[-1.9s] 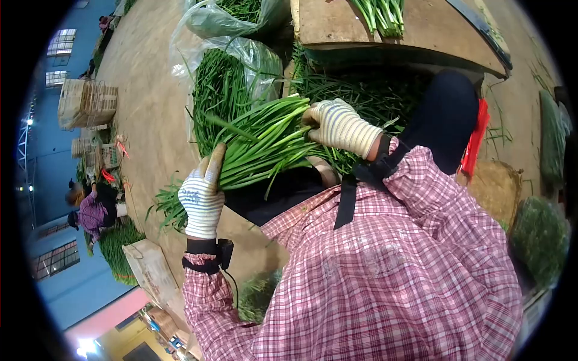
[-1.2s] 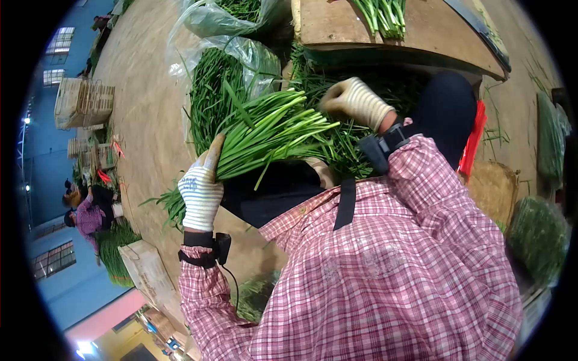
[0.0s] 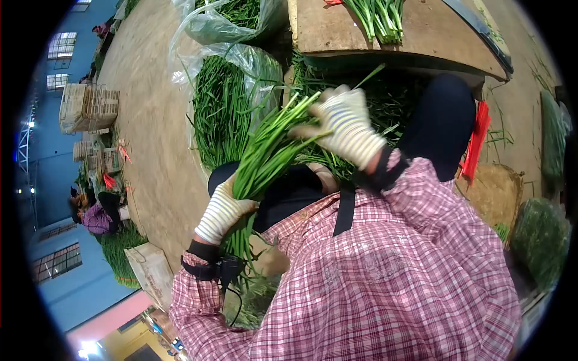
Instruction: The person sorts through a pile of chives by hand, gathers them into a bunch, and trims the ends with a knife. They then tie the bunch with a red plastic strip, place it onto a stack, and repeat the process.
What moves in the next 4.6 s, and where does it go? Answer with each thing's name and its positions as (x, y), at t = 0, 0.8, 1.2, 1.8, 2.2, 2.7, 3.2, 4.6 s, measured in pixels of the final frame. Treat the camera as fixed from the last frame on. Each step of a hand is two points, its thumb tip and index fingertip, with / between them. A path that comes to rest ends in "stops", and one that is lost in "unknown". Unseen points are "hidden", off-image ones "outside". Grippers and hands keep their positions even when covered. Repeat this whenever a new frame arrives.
bunch of green chives: (257, 167) (267, 178) (265, 180) (273, 184) (269, 178) (255, 181) (260, 182) (231, 165)
left hand: (257, 204)/(256, 172) (263, 215)/(263, 194) (261, 216)/(259, 193) (265, 221)/(267, 195) (265, 214)/(265, 190) (254, 217)/(262, 196) (256, 220)/(265, 202) (203, 187)/(207, 158)
right hand: (300, 124)/(325, 111) (330, 118)/(334, 112) (344, 94)/(351, 91) (325, 108)/(329, 104) (307, 141)/(316, 134) (344, 101)/(351, 101) (299, 116)/(303, 110) (326, 58)/(322, 50)

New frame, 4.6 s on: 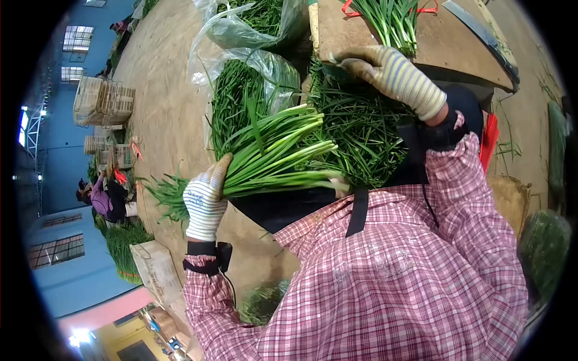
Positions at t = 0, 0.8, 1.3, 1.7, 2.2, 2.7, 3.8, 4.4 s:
bunch of green chives: (251, 162) (249, 158) (259, 166) (258, 171) (258, 170) (262, 170) (279, 160) (272, 182)
left hand: (221, 182)/(229, 153) (217, 176)/(225, 151) (226, 179)/(235, 158) (227, 187)/(232, 165) (226, 186)/(234, 165) (230, 190)/(233, 164) (283, 201)/(281, 181) (270, 219)/(269, 201)
right hand: (347, 65)/(343, 58) (365, 86)/(367, 76) (295, 104)/(292, 94) (326, 84)/(324, 80) (318, 127)/(317, 121) (335, 105)/(329, 101) (319, 96)/(313, 78) (344, 76)/(349, 77)

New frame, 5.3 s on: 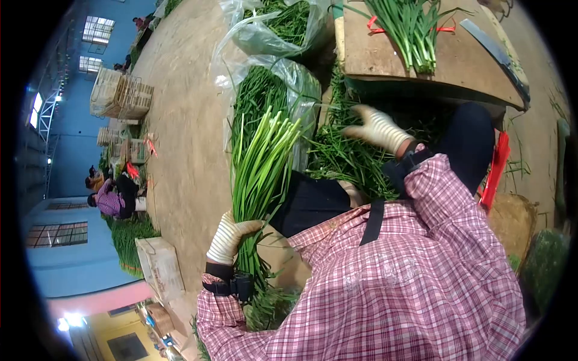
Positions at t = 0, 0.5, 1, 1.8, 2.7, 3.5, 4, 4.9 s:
bunch of green chives: (255, 188) (300, 175) (294, 182) (273, 192) (326, 98) (321, 64) (307, 161) outside
left hand: (260, 222)/(261, 209) (297, 216)/(296, 194) (289, 222)/(289, 202) (274, 222)/(275, 206) (340, 150)/(340, 135) (255, 119)/(246, 102) (263, 189)/(328, 154) (374, 32)/outside
right hand: (352, 125)/(358, 112) (332, 120)/(328, 113) (349, 109)/(342, 102) (402, 47)/(392, 47) outside outside (340, 228)/(320, 229) outside

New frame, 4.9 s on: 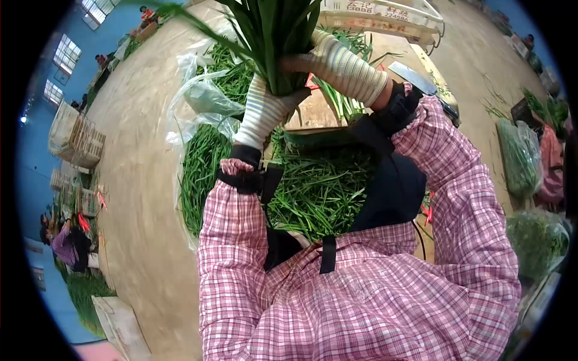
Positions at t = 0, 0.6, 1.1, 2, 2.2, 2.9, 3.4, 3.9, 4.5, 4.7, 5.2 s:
bunch of green chives: (280, 41) (244, 91) (230, 133) (233, 112) (264, 77) (396, 27) (425, 20) (355, 71) stops
left hand: (309, 91)/(297, 63) (273, 92)/(279, 88) (247, 126)/(247, 116) (274, 124)/(280, 109) (292, 86)/(305, 71) (362, 37)/(351, 36) (358, 80)/(353, 71) (342, 60)/(340, 49) (347, 58)/(344, 46) (331, 83)/(319, 79) (378, 91)/(375, 76)
right hand: (281, 61)/(273, 41) (264, 76)/(272, 71) (300, 142)/(295, 134) (288, 159)/(290, 126) (320, 138)/(328, 115) (406, 40)/(395, 42) (420, 11)/(414, 14) (360, 86)/(366, 87) (372, 80)/(375, 87) (370, 76)/(374, 83) (373, 43)/(374, 44)

